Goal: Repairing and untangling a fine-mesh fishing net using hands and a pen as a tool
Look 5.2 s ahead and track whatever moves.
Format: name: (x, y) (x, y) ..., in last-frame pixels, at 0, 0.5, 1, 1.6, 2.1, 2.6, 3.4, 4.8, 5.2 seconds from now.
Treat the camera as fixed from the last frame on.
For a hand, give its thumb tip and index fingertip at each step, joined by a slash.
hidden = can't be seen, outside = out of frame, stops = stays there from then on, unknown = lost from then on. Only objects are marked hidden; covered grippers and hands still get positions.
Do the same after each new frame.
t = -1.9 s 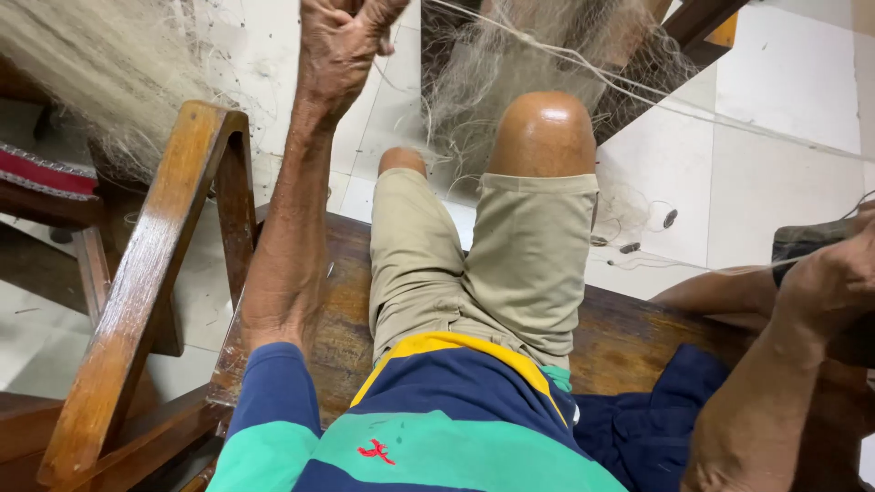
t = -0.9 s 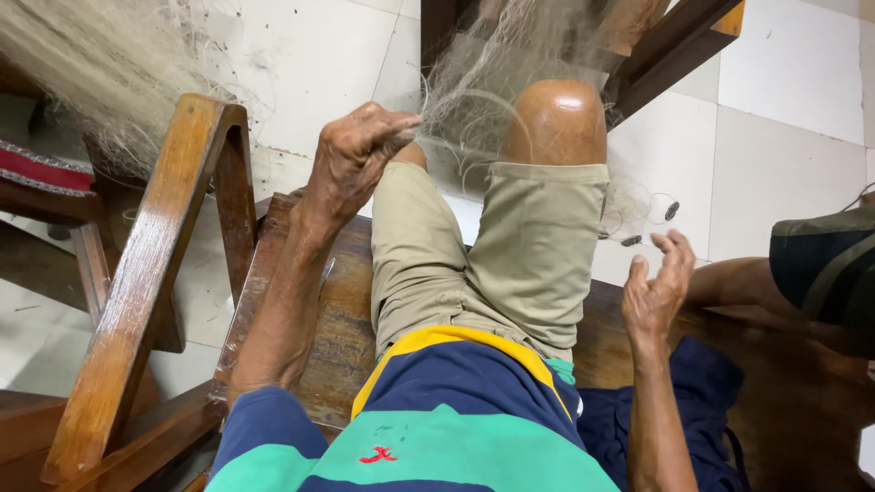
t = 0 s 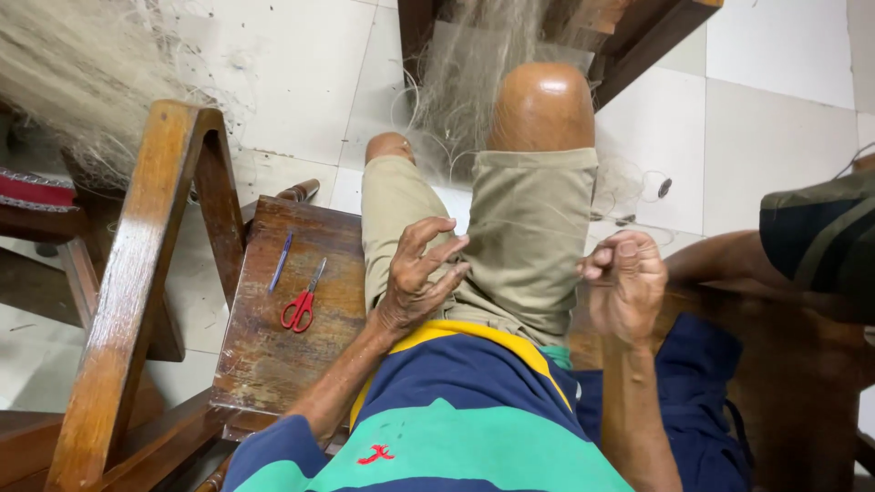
fine-mesh fishing net: (479, 68) (477, 95) (476, 94) (473, 85) (464, 64) (465, 58) (475, 85) (464, 64) (465, 62)
thin white net cord: (526, 243) (540, 237) (547, 236) (468, 223) (464, 210) (463, 202) (441, 211) (431, 185) (440, 179)
left hand: (465, 260)/(465, 240) (440, 190)/(464, 203) (455, 165)/(473, 172) (260, 161)/(285, 153) (249, 144)/(286, 131) (262, 141)/(266, 122) (177, 133)/(199, 142) (161, 118)/(180, 114) (169, 105)/(189, 102)
right hand: (628, 240)/(612, 240) (663, 251)/(659, 247) (662, 247)/(652, 242) (619, 239)/(614, 237) (626, 232)/(628, 232) (639, 225)/(640, 225) (622, 230)/(618, 229) (648, 225)/(648, 220) (669, 225)/(669, 222)

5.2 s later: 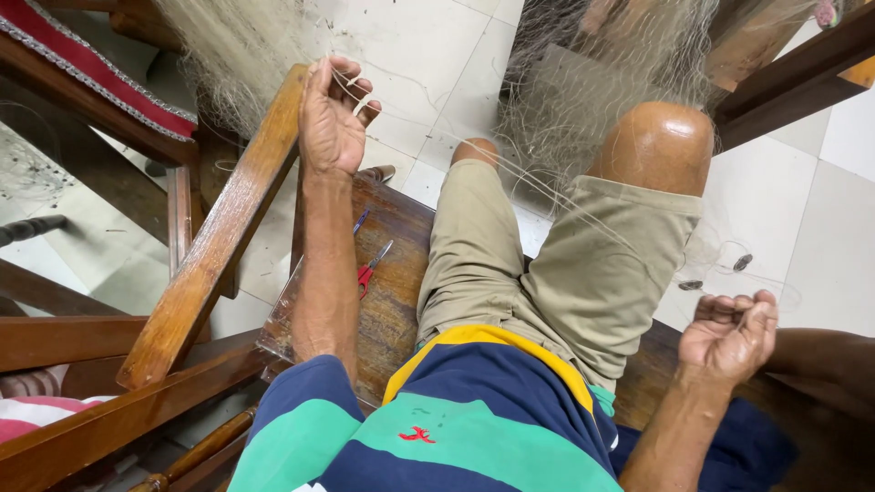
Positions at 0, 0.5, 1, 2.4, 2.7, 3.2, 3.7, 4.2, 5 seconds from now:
fine-mesh fishing net: (602, 82) (606, 88) (613, 79) (591, 100) (587, 99) (591, 93) (602, 94) stops
thin white net cord: (540, 189) (567, 216) (568, 192) (508, 174) (502, 161) (505, 142) (511, 182) (476, 207) (436, 192)
left hand: (321, 64)/(338, 65) (406, 98)/(419, 108) (303, 28)/(325, 28) outside/(222, 18) outside outside outside/(251, 1) (260, 70)/(273, 77) (223, 84)/(240, 86)
right hand: (765, 296)/(766, 293) (788, 288)/(782, 288) (840, 326)/(849, 328) (828, 247)/(826, 243) (826, 245)/(829, 239) (830, 235)/(833, 227) (738, 269)/(746, 264) (709, 273)/(718, 264) (627, 132)/(647, 93)

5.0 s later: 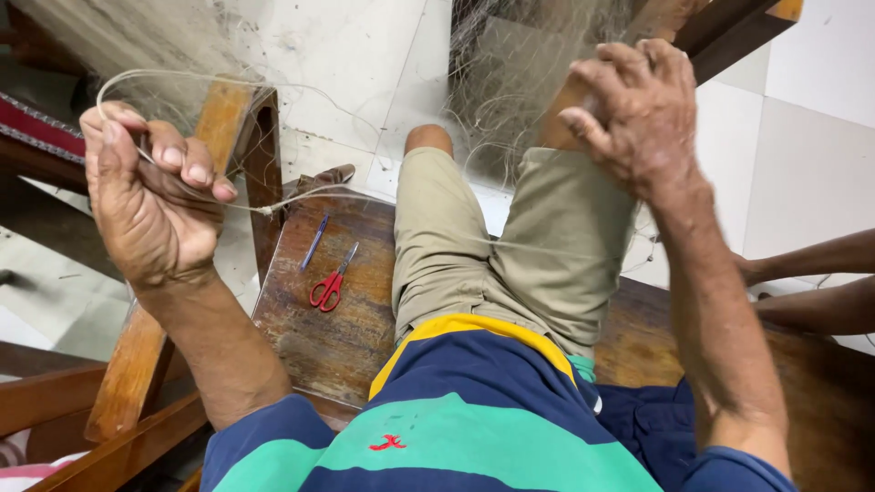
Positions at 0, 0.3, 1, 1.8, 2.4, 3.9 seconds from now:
fine-mesh fishing net: (526, 68) (526, 72) (537, 62) (522, 77) (547, 68) (553, 72)
thin white net cord: (376, 201) (366, 195) (348, 166) (393, 152) (390, 218) (550, 245)
left hand: (112, 128)/(134, 126) (100, 108)/(125, 109) (96, 87)/(114, 92) (44, 59)/(79, 50) (187, 181)/(198, 171) (361, 182)/(363, 183)
right hand: (561, 110)/(576, 65) (656, 129)/(649, 113) (741, 145)/(734, 154) (738, 143)/(740, 128) (613, 181)/(569, 142) (759, 258)/(737, 241)

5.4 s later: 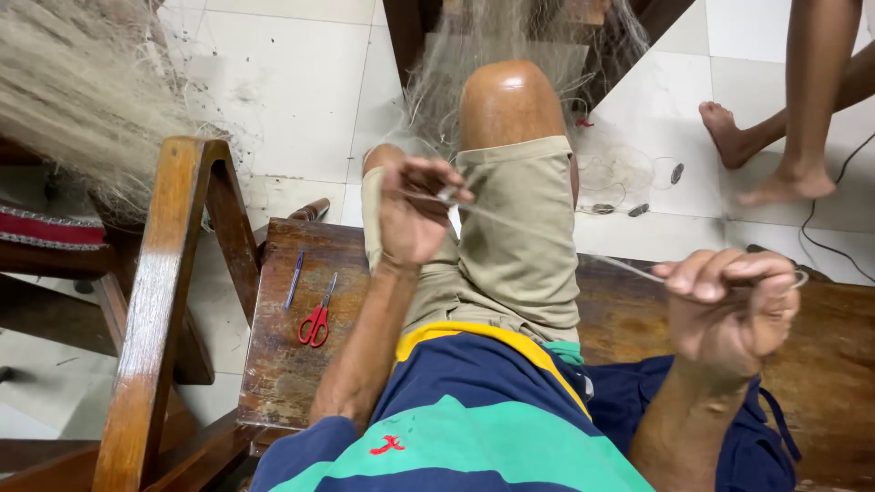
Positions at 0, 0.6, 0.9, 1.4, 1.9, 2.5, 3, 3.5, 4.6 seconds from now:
fine-mesh fishing net: (499, 55) (483, 63) (511, 53) (509, 60) (490, 68) (490, 61) (464, 77) (465, 87) (475, 79)
thin white net cord: (547, 239) (519, 204) (513, 202) (425, 245) (393, 239) (488, 208) (467, 178) (478, 210) (507, 199)
left hand: (390, 166)/(423, 172) (187, 111)/(214, 118) (160, 101)/(198, 124) (106, 137)/(135, 154) (110, 127)/(115, 131) (169, 143)/(176, 144) (304, 202)/(311, 199) (445, 256)/(451, 248) (382, 143)/(403, 151)
right hand: (783, 281)/(735, 276) outside/(865, 234) outside/(848, 241) (666, 303)/(649, 305) (646, 289)/(635, 278) (794, 220)/(775, 218) (709, 229)/(707, 230) (503, 282)/(481, 248) (722, 232)/(689, 221)

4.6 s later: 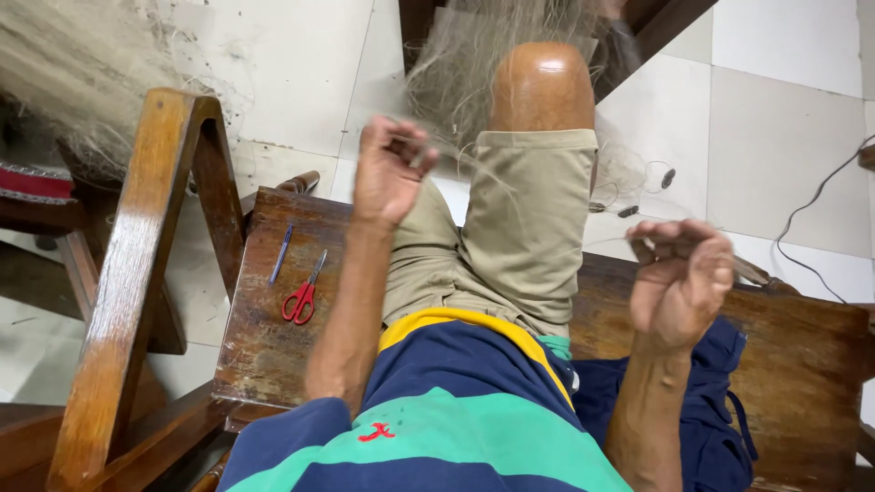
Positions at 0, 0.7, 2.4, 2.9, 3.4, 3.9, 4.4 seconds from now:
fine-mesh fishing net: (485, 61) (481, 82) (478, 94) (524, 81) (610, 87) (582, 78) (504, 98)
thin white net cord: (506, 191) (490, 218) (524, 269) (539, 148) (567, 147) (508, 195) (432, 191)
left hand: (381, 119)/(402, 130) (330, 158)/(341, 163) (464, 155)/(470, 161) unknown
right hand: (715, 244)/(684, 230) (665, 242)/(647, 230) (640, 264)/(616, 254) (813, 206)/(772, 200) outside/(823, 156) (775, 218)/(722, 206) (635, 230)/(607, 226)

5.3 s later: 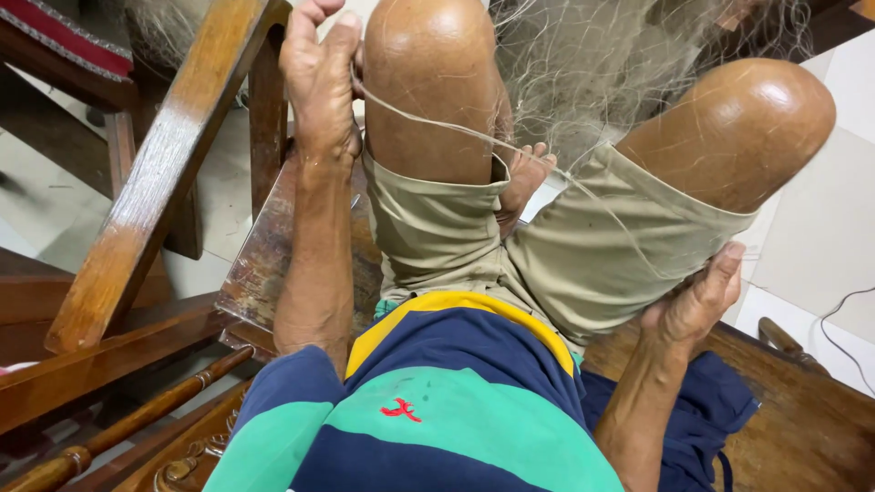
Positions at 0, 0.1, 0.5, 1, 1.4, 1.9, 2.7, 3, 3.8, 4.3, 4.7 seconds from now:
fine-mesh fishing net: (602, 68) (597, 64) (602, 59) (617, 68) (624, 61) (631, 58) (636, 46) (629, 42) (628, 17) (636, 23) (638, 20)
thin white net cord: (526, 153) (523, 156) (520, 182) (526, 177) (485, 184) (472, 179) (444, 163) (433, 184) (489, 140) (506, 123) (512, 112)
left hand: (354, 14)/(342, 7) (368, 18)/(353, 6) (358, 10)/(381, 10) (354, 38)/(372, 22) (362, 52)/(346, 35) (342, 91)/(329, 80) (335, 89)/(325, 72) (340, 94)/(333, 70) (381, 95)/(371, 72) (327, 2)/outside outside
right hand: (736, 248)/(718, 220) (737, 256)/(709, 242) (761, 316)/(723, 279) (567, 278)/(548, 251) (530, 191)/(517, 158) (584, 196)/(553, 206) (499, 182)/(499, 167) (512, 182)/(503, 179) (638, 184)/(628, 192) (675, 215)/(665, 217) (659, 206)/(654, 212)

